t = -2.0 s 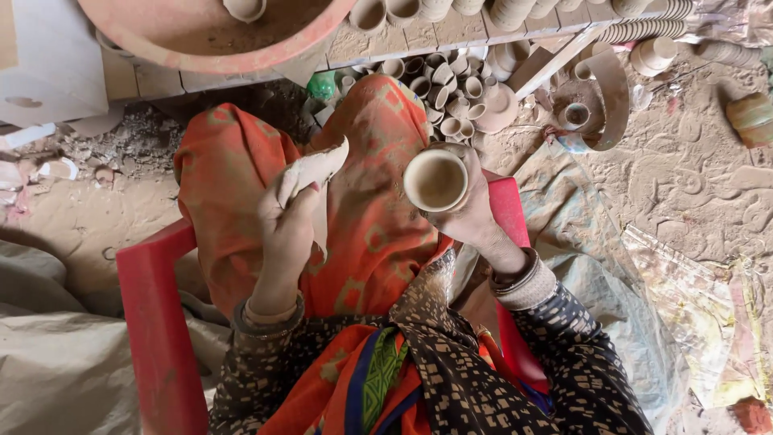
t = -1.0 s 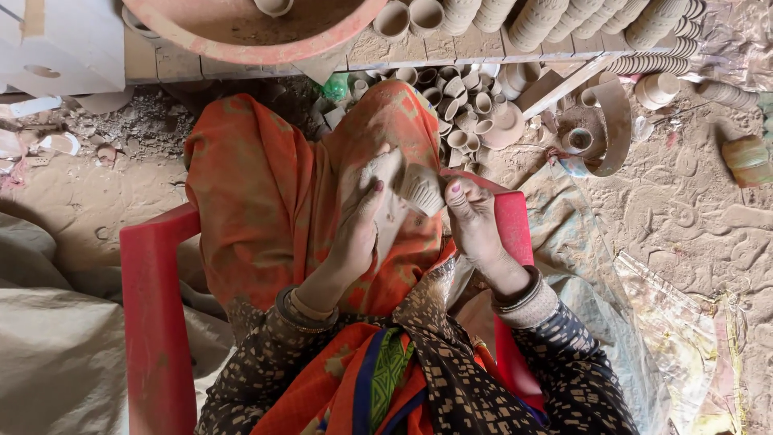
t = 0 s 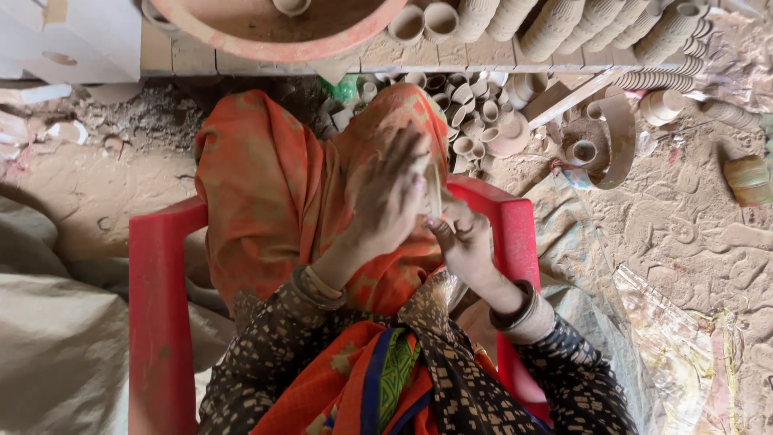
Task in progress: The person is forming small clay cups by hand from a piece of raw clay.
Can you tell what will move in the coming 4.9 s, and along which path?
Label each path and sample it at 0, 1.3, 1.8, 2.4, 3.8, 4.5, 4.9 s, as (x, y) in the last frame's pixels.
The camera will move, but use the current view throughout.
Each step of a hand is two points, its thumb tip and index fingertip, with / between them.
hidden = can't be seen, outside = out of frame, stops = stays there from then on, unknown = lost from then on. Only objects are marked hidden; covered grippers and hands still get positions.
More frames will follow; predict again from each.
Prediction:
small patterned clay cup: (431, 193) (438, 190) (429, 201) (417, 214) hidden (431, 192) (425, 202)
flat clay-coloured smoothing pad: (417, 169) (388, 155) (381, 203) (407, 188) (378, 203) (398, 185) (412, 184)
left hand: (422, 181)/(425, 141) (376, 178)/(400, 141) (454, 222)/(445, 173) (389, 171)/(415, 151) (457, 211)/(450, 163) (383, 175)/(405, 145) (408, 191)/(415, 153)
right hand: (431, 218)/(427, 204) (442, 218)/(442, 197) (430, 229)/(428, 222) (409, 245)/(403, 225) (429, 232)/(425, 215) (446, 218)/(445, 202) (435, 221)/(436, 210)

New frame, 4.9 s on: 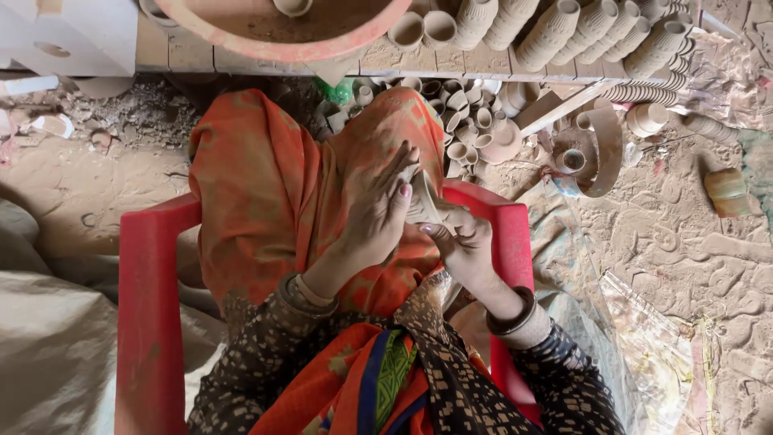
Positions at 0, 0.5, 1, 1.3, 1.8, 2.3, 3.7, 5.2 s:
small patterned clay cup: (420, 199) (419, 194) (435, 205) (415, 199) (428, 188) (490, 200) outside hidden
flat clay-coloured smoothing pad: (408, 181) (397, 181) (361, 201) (389, 184) (406, 194) (366, 182) (333, 160) (348, 130)
left hand: (404, 188)/(412, 151) (391, 174)/(403, 160) (428, 211)/(431, 169) (373, 164)/(408, 149) (376, 182)/(409, 163) (343, 160)/(376, 143) (320, 132)/(348, 149) (333, 121)/(357, 127)
right hand: (430, 219)/(431, 209) (430, 221)/(428, 207) (429, 227)/(425, 208) (436, 219)/(428, 198) (458, 179)/(434, 166) (505, 170)/(457, 181) outside outside

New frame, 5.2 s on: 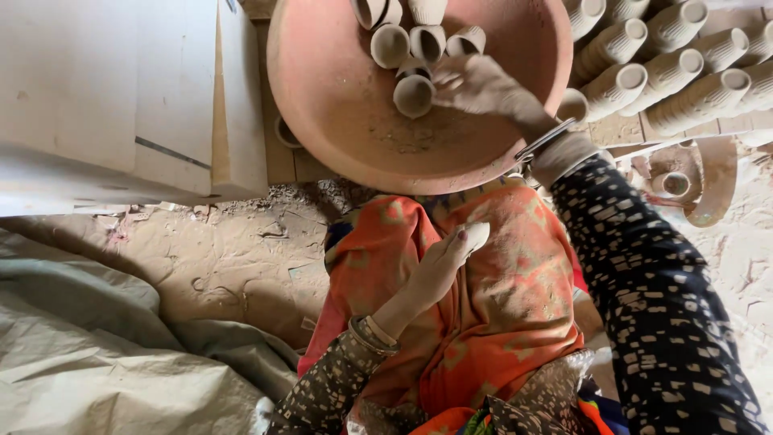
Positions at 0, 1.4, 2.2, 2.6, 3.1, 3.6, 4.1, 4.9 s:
flat clay-coloured smoothing pad: (475, 238) (446, 248) (446, 250) (450, 260) (447, 259) (463, 248) (464, 240) (453, 238)
small clay cup: (413, 95) (584, 157) (588, 177) hidden hidden hidden hidden hidden
small patterned clay cup: (413, 71) (413, 71) (413, 71) (413, 71) (413, 71) (413, 71) (433, 71) (539, 111)
left hand: (462, 235)/(480, 229) (438, 219)/(460, 222) (440, 217)/(458, 220) (439, 228)/(462, 231) (432, 231)/(452, 232) (445, 232)/(466, 233) (447, 229)/(468, 227) (439, 224)/(462, 224)
right hand: (434, 92)/(427, 83) (626, 181)/(619, 165) (621, 202)/(619, 193) (564, 231)/(554, 221) (566, 175)/(565, 160) (550, 115)/(554, 99) (388, 77)/(389, 69) (607, 107)/(588, 118)

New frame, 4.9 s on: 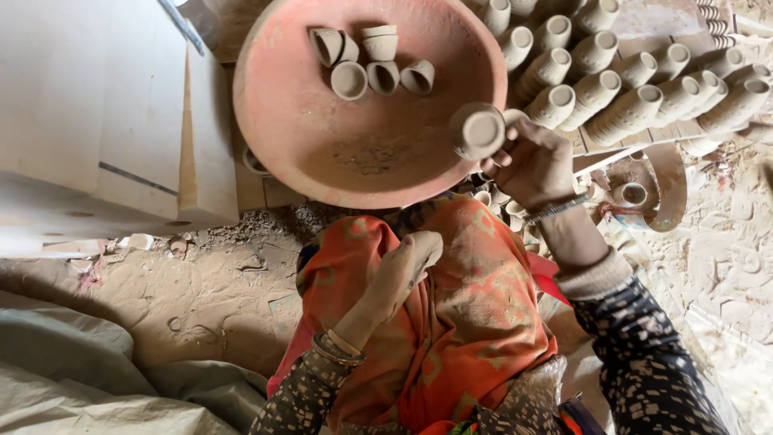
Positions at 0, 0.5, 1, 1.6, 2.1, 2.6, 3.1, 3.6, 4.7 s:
flat clay-coloured smoothing pad: (424, 251) (416, 268) (488, 262) (502, 270) (487, 273) (482, 248) (498, 256) (495, 270) hidden
small patterned clay cup: (477, 130) (552, 218) (562, 245) (584, 252) (515, 242) (502, 270) (513, 290) (558, 286) hidden
left hand: (409, 240)/(432, 239) (399, 237)/(424, 234) (463, 232)/(493, 223) (476, 246)/(499, 231) (467, 245)/(487, 225) (453, 250)/(496, 237) (466, 262)/(516, 257) (462, 273)/(490, 240) (579, 322)/(577, 272)
right hand: (528, 121)/(515, 131) (608, 220)/(599, 227) (613, 241)/(576, 222) (614, 239)/(585, 246) (564, 258)/(559, 250) (545, 284)/(542, 252) (555, 311)/(521, 260) (594, 238)/(547, 275) (542, 316)/(532, 291)

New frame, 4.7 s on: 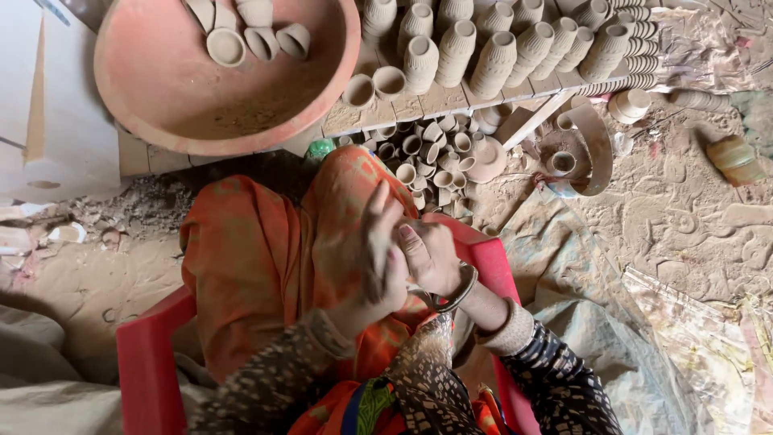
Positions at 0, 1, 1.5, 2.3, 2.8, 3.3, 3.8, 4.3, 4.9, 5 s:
flat clay-coloured smoothing pad: hidden (399, 285) hidden hidden (410, 314) (403, 304) (394, 297) (386, 291) hidden hidden
left hand: (396, 247)/(396, 203) (379, 221)/(386, 198) (410, 303)/(421, 283) (413, 294)/(423, 274) (382, 258)/(382, 223) (383, 249)/(393, 219) (416, 268)/(401, 247) (373, 241)/(380, 217) (411, 305)/(422, 273) (395, 282)/(406, 248)
right hand: (398, 258)/(397, 239) (396, 236)/(392, 229) (388, 254)/(389, 251) (390, 261)/(379, 252) (387, 271)/(374, 253) (389, 262)/(394, 260) (381, 267)/(395, 247) (382, 253)/(381, 246) (390, 275)/(383, 274) (383, 263)/(383, 261)

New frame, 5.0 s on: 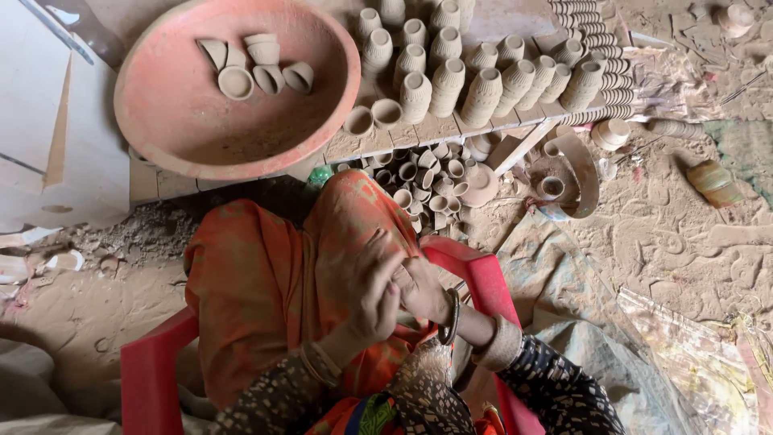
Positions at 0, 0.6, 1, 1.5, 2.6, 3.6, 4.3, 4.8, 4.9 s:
flat clay-coloured smoothing pad: hidden hidden (380, 298) hidden (379, 291) (357, 264) (354, 270) hidden hidden
left hand: (395, 287)/(405, 255) (413, 315)/(427, 287) (366, 247)/(379, 229) (418, 314)/(426, 277) (373, 235)/(383, 210) (379, 258)/(374, 223) (439, 263)/(422, 222) (369, 244)/(380, 217) (353, 238)/(364, 210)
right hand: (382, 274)/(382, 273) (387, 281)/(383, 263) (378, 265)/(381, 262) (397, 296)/(393, 296) (380, 269)/(388, 260) (430, 234)/(409, 229) (425, 229)/(409, 218) (428, 206)/(401, 219) (430, 207)/(402, 220)

